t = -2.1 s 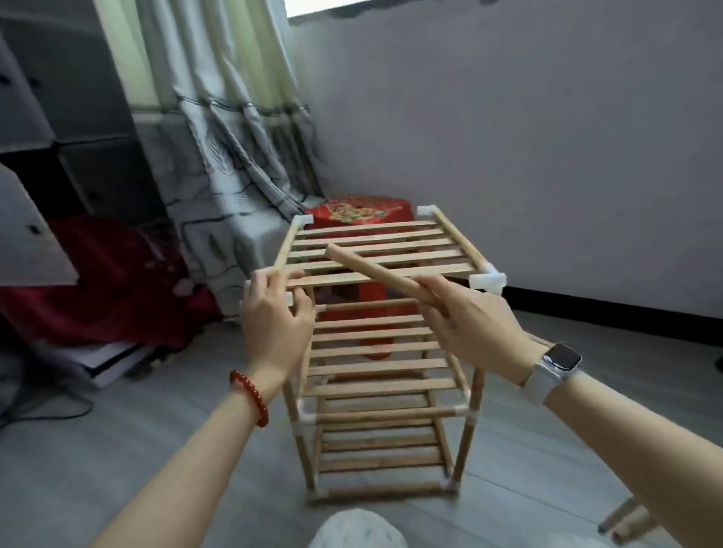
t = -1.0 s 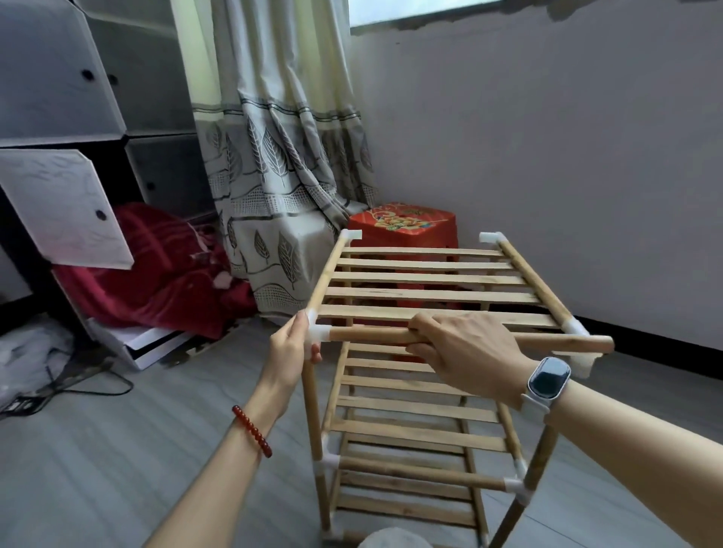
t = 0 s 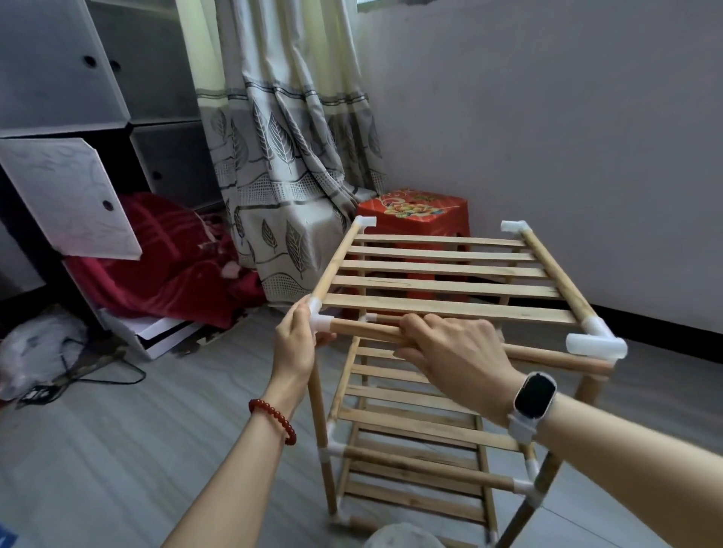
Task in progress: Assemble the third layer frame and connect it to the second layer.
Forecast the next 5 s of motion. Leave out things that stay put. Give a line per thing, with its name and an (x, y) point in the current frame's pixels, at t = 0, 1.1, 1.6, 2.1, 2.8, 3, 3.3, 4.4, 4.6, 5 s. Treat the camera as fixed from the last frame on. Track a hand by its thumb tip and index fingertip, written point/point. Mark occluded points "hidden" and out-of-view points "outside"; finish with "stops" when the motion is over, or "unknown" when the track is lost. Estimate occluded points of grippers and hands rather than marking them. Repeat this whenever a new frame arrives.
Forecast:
wooden slatted rack: (435, 373) (438, 368) (472, 357) (469, 366) (474, 373) (475, 373) (472, 370) (432, 349) (416, 345) (422, 338)
wooden rod: (465, 345) (444, 344) (457, 332) (457, 332) (452, 328) (454, 329) (450, 328) (379, 322) (375, 316) (357, 314)
white plastic corner connector: (598, 343) (591, 343) (607, 327) (642, 363) (629, 346) (632, 345) (623, 342) (518, 366) (518, 367) (472, 365)
left hand: (301, 302)/(320, 294) (494, 303)/(493, 277) (525, 308)/(578, 275) (523, 302)/(563, 269) (572, 335)/(570, 326) (572, 336)/(572, 328) (570, 337)/(570, 331) (520, 378)/(462, 355) (535, 371)/(469, 334) (477, 365)/(444, 325)
right hand: (398, 355)/(405, 332) (587, 301)/(584, 328) (576, 313)/(567, 330) (598, 339)/(595, 366) (597, 320)/(582, 341) (599, 319)/(584, 341) (596, 319)/(579, 338) (487, 355)/(456, 327) (492, 349)/(471, 336) (457, 359)/(455, 347)

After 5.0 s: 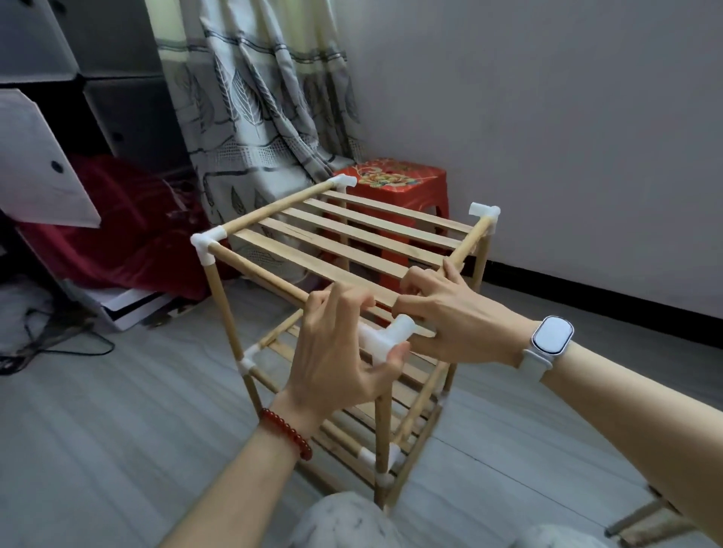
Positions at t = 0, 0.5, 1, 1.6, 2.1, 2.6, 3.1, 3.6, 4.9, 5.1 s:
wooden slatted rack: (356, 311) (343, 317) (338, 313) (355, 314) (360, 315) (362, 318) (379, 326) (404, 326) (475, 379) (465, 369)
wooden rod: (282, 285) (248, 277) (254, 281) (263, 279) (267, 270) (292, 277) (334, 289) (387, 276) (621, 538) (615, 537)
white plastic corner connector: (385, 338) (335, 337) (343, 339) (344, 340) (332, 331) (395, 338) (461, 336) (514, 301) (638, 473) (630, 492)
left hand: (406, 339)/(374, 297) (351, 339)/(331, 302) (348, 341)/(351, 317) (350, 338)/(335, 328) (342, 330)/(323, 312) (408, 345)/(362, 324) (484, 347)/(420, 335) (466, 286)/(440, 292) (590, 467)/(573, 437) (591, 490)/(576, 466)
right hand: (395, 332)/(396, 320) (347, 339)/(331, 318) (342, 283)/(352, 329) (352, 344)/(352, 323) (341, 334)/(347, 315) (403, 292)/(400, 325) (494, 270)/(483, 258) (505, 278)/(503, 289) (608, 401)/(595, 417) (631, 412)/(614, 410)

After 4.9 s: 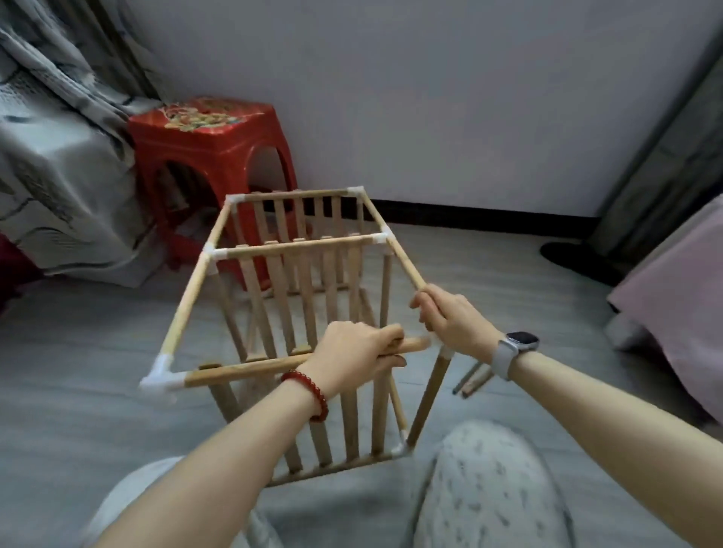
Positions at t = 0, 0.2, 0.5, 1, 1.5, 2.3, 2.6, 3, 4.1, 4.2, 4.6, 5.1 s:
wooden rod: (428, 398) (432, 400) (433, 407) (428, 407) (431, 408) (426, 419) (424, 415) (415, 413) (423, 414) (424, 415) (422, 413) (415, 420)
white plastic corner connector: (443, 345) (447, 360) (453, 379) (443, 381) (445, 379) (434, 388) (436, 387) (437, 388) (441, 390) (442, 393) hidden hidden
left hand: (408, 353)/(397, 334) (417, 370)/(407, 356) (431, 392)/(418, 392) (438, 388)/(413, 393) (439, 392)/(419, 400) (414, 382)/(421, 387) (427, 323)/(430, 308) (430, 324)/(428, 319) (445, 383)/(423, 404) (443, 382)/(421, 404) (439, 382)/(415, 402) (436, 385)/(412, 408)
right hand: (418, 295)/(411, 311) (441, 299)/(432, 302) (442, 318)/(431, 342) (436, 334)/(431, 330) (440, 324)/(424, 350) (438, 349)/(423, 372) (445, 331)/(422, 363) (436, 339)/(431, 353) (430, 329)/(415, 356) (430, 329)/(418, 357) (431, 328)/(421, 357) (427, 332)/(416, 361)

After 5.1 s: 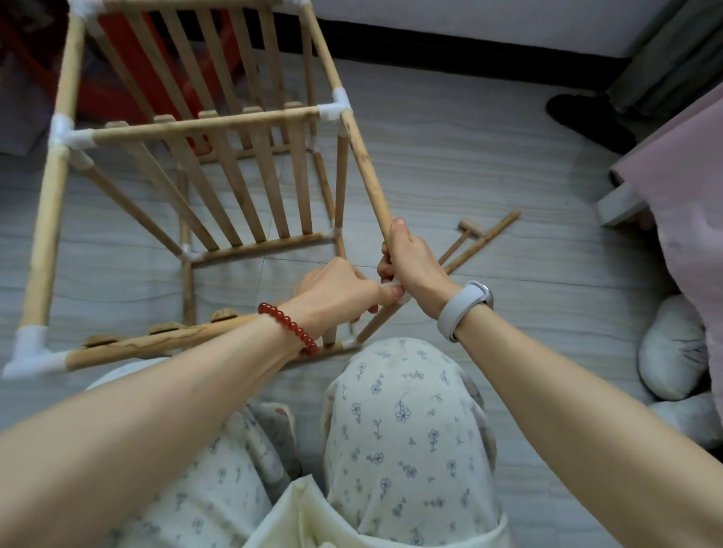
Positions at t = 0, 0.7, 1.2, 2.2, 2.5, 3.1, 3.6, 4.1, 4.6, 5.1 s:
wooden slatted rack: (220, 186) (205, 199) (204, 198) (203, 205) (213, 194) (221, 190) (257, 189) (237, 200) (220, 191) (227, 191)
wooden rod: (377, 322) (365, 328) (358, 328) (367, 333) (373, 328) (374, 332) (423, 303) (397, 328) (386, 327) (381, 324)
white plastic corner connector: hidden hidden hidden (382, 300) (381, 299) (399, 316) (440, 276) (425, 296) (405, 307) (402, 309)
left hand: (405, 282)/(374, 309) (360, 309)/(342, 314) (369, 309)/(348, 311) (368, 235)/(354, 241) (364, 170)/(378, 196) (369, 146)/(380, 170) (432, 231)/(426, 257) (424, 311)/(395, 305) (389, 305)/(378, 306) (388, 301)/(377, 304)
right hand: (399, 212)/(382, 251) (375, 222)/(379, 237) (375, 223)/(379, 234) (373, 268)/(366, 294) (375, 262)/(389, 291) (398, 285)/(405, 316) (451, 225)/(435, 266) (440, 244)/(421, 285) (422, 244)/(417, 240) (401, 229)/(406, 253)

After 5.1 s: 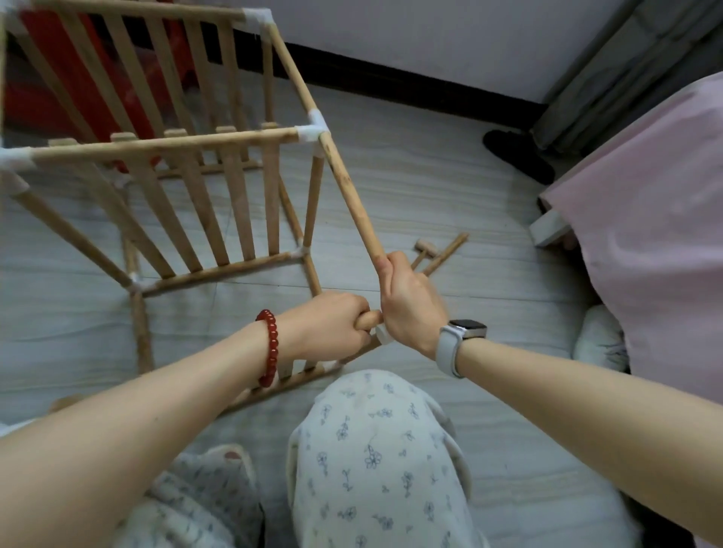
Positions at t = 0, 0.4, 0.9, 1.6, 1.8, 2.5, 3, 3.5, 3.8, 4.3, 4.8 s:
wooden slatted rack: (192, 209) (152, 211) (171, 202) (185, 208) (186, 207) (177, 204) (171, 213) (164, 220) (167, 220) (192, 235) (199, 226)
wooden rod: (361, 350) hidden hidden hidden (347, 361) (354, 356) (366, 349) (360, 348) (355, 347) (362, 354) (362, 346)
white plastic corner connector: (383, 333) (399, 320) (386, 328) (382, 322) (377, 324) (385, 318) (382, 320) (369, 316) (365, 310) (371, 317) (376, 305)
left hand: (369, 325)/(357, 330) (413, 338)/(365, 326) (406, 334)/(354, 332) (393, 323)/(353, 334) (386, 327)/(353, 345) (382, 322)/(360, 341) (357, 351)/(346, 355) (354, 336)/(327, 353) (354, 339)/(326, 346) (358, 312)/(350, 296) (359, 219)/(356, 236)
right hand: (381, 252)/(384, 276) (379, 262)/(371, 291) (372, 275)/(370, 295) (376, 268)/(377, 285) (370, 266)/(373, 281) (366, 303)/(355, 306) (365, 328)/(359, 327) (352, 317)/(361, 321) (348, 312)/(362, 315) (364, 312)/(355, 320) (365, 291)/(377, 304)

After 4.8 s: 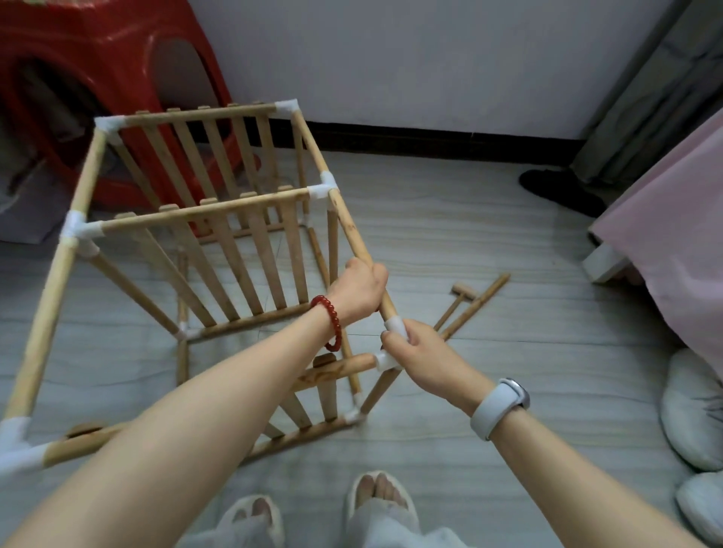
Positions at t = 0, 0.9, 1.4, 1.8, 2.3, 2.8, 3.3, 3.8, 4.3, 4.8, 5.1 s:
wooden slatted rack: (220, 277) (227, 279) (215, 280) (222, 282) (219, 277) (219, 304) stops
wooden rod: (380, 389) (387, 388) (379, 394) (381, 396) (382, 397) (388, 386) (396, 367) (398, 381) (396, 400) stops
white plastic corner connector: (391, 346) (405, 345) (402, 347) (402, 353) (407, 344) (408, 338) (414, 274) (439, 357) (428, 345) (420, 337) (436, 334)
left hand: (374, 265)/(372, 281) (399, 361)/(393, 361) (397, 363)/(394, 334) (395, 370)/(382, 366) (392, 363)/(372, 361) (399, 403)/(391, 379) (409, 353)/(403, 347) (408, 409)/(399, 406) (414, 331)/(420, 302) (410, 315)/(416, 297) (393, 337)/(395, 319)
right hand: (380, 332)/(391, 345) (391, 328)/(404, 353) (383, 327)/(394, 345) (387, 335)/(404, 346) (379, 357)/(405, 342) (393, 357)/(408, 337) (410, 283)/(412, 262) (446, 358)/(424, 338) (438, 340)/(434, 302) (418, 342)/(426, 333) (429, 339)/(450, 331)

